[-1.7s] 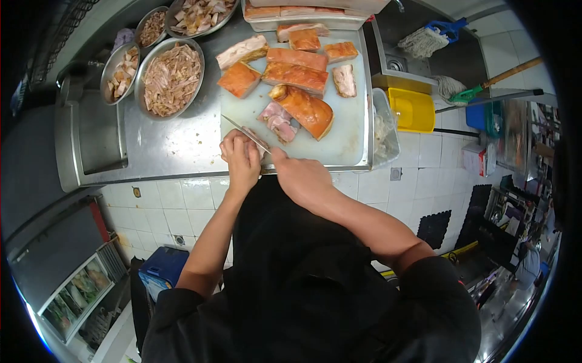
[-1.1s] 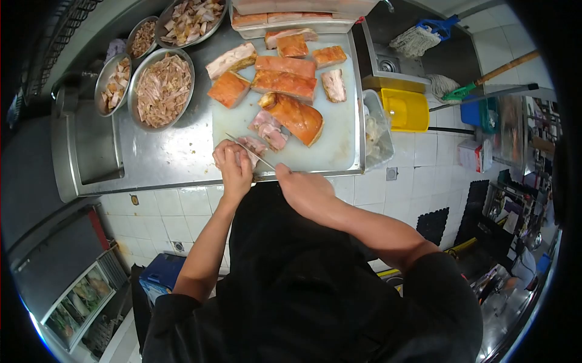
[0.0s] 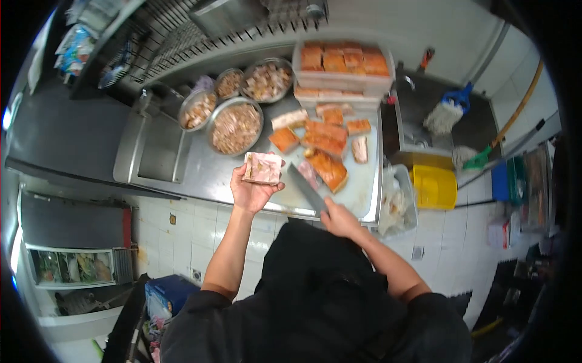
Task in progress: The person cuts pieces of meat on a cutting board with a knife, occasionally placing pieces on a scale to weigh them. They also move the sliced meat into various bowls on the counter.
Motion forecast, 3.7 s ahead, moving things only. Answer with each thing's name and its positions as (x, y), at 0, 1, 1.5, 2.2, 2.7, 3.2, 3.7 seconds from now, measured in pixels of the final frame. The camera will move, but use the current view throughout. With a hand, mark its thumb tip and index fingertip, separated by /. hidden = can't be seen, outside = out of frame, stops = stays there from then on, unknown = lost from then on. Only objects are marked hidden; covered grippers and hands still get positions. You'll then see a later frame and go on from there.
large kitchen knife: (308, 191) (306, 193) (305, 191) (304, 188) (295, 176) (283, 171) (295, 185)
small pork belly block: (263, 169) hidden outside (247, 80) (286, 185) stops

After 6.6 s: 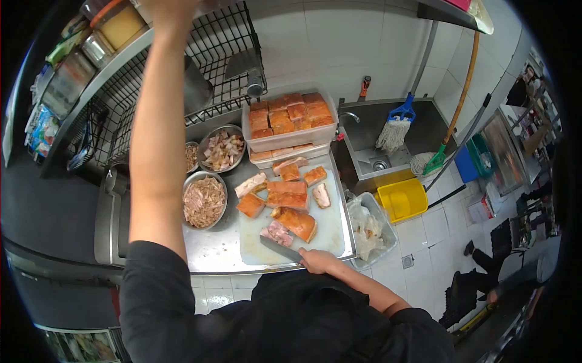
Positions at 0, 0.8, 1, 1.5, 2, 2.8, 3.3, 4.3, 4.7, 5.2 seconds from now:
large kitchen knife: hidden (283, 251) (282, 251) (291, 255) (298, 265) (270, 240) (254, 234) (279, 253) stops
square pork belly block with orange skin: (251, 205) (251, 205) (251, 205) (251, 205) (251, 204) (259, 246) (257, 245) hidden hidden hidden

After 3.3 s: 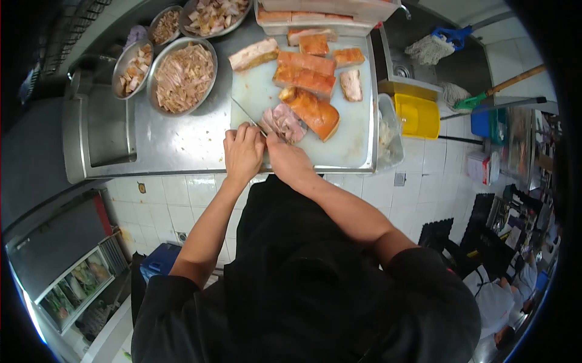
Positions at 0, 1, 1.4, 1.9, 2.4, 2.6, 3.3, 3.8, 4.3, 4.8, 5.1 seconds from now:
large kitchen knife: (254, 122) (285, 150) (283, 148) (283, 147) (283, 144) (283, 143) (272, 128) (248, 120) (258, 121) (257, 131) (255, 124)
right hand: (280, 153)/(280, 147) (308, 161)/(306, 150) (306, 159)/(298, 137) (304, 158)/(301, 135) unknown

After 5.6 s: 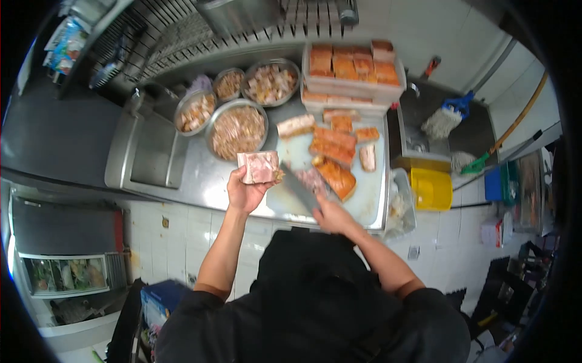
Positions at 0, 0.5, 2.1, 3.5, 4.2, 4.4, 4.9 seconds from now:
large kitchen knife: (301, 191) (305, 202) (305, 203) (357, 204) (355, 214) (344, 221) (356, 213)
square pork belly block with orange skin: (259, 168) hidden hidden (386, 63) stops
right hand: (315, 209)/(316, 196) (319, 216)/(321, 199) (319, 217)/(323, 207) (363, 221)/(369, 217) (354, 233)/(361, 234) (349, 241)/(356, 239) (367, 232)/(372, 228)

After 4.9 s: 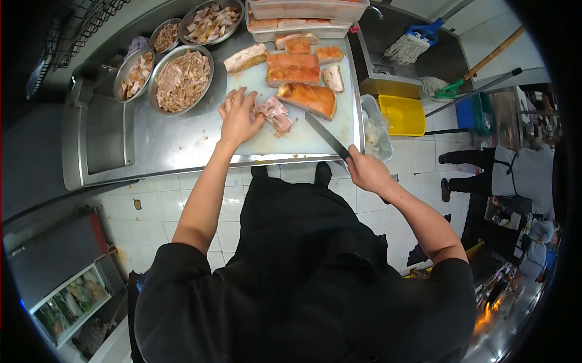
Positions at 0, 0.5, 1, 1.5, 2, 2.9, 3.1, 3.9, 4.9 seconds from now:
large kitchen knife: (332, 140) (329, 141) (327, 139) (314, 133) (313, 141) (318, 139) (348, 165) (256, 122) (333, 141)
thin pink pork slice: hidden (277, 108) (305, 135) (306, 137) (306, 134) (303, 139) (308, 137) hidden hidden
left hand: (265, 115)/(260, 98) (289, 130)/(287, 109) (304, 135)/(304, 126) (304, 135)/(304, 128) (302, 140)/(304, 132) (298, 146)/(300, 138) (304, 143)/(305, 124) (221, 91)/(224, 82) (278, 108)/(266, 97)
right hand: (348, 160)/(353, 154) (342, 164)/(346, 159) (342, 165)/(345, 158) (336, 158)/(338, 152) (332, 160)/(332, 155) (333, 163)/(336, 155) (351, 175)/(351, 164) (268, 133)/(267, 119) (347, 165)/(351, 159)

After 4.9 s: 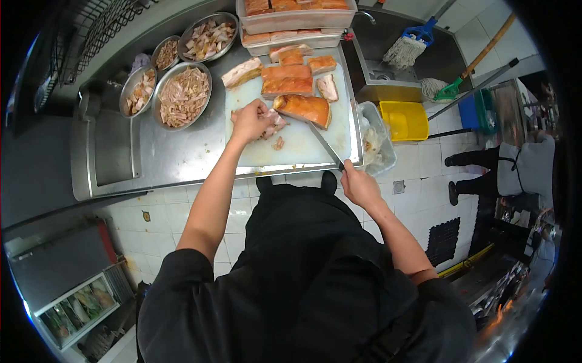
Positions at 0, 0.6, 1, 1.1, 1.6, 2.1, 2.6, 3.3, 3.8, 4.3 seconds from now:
large kitchen knife: (329, 150) (328, 149) (312, 139) (310, 134) (334, 159) (326, 177) (267, 83) (323, 155) (317, 138) (311, 136)
pink pork slice with bone: (272, 119) (275, 127) (300, 145) (300, 145) (302, 147) (309, 146) (201, 30) hidden hidden hidden
small pink pork slice: hidden hidden hidden hidden hidden hidden (236, 132) (239, 129) (298, 144) (298, 144)
left hand: (274, 119)/(262, 110) (263, 119)/(265, 112) (284, 147)/(283, 143) (282, 150)/(281, 145) (303, 158)/(298, 131) (309, 158)/(312, 135) (203, 27)/(192, 16) (248, 131)/(243, 118) (281, 152)/(279, 146) (278, 156)/(278, 144)
right hand: (344, 173)/(348, 167) (344, 174)/(347, 166) (332, 176)/(336, 168) (327, 169)/(330, 160) (342, 177)/(343, 164) (330, 186)/(328, 181) (274, 99)/(275, 91) (338, 177)/(343, 171) (326, 174)/(332, 169) (320, 173)/(328, 168)

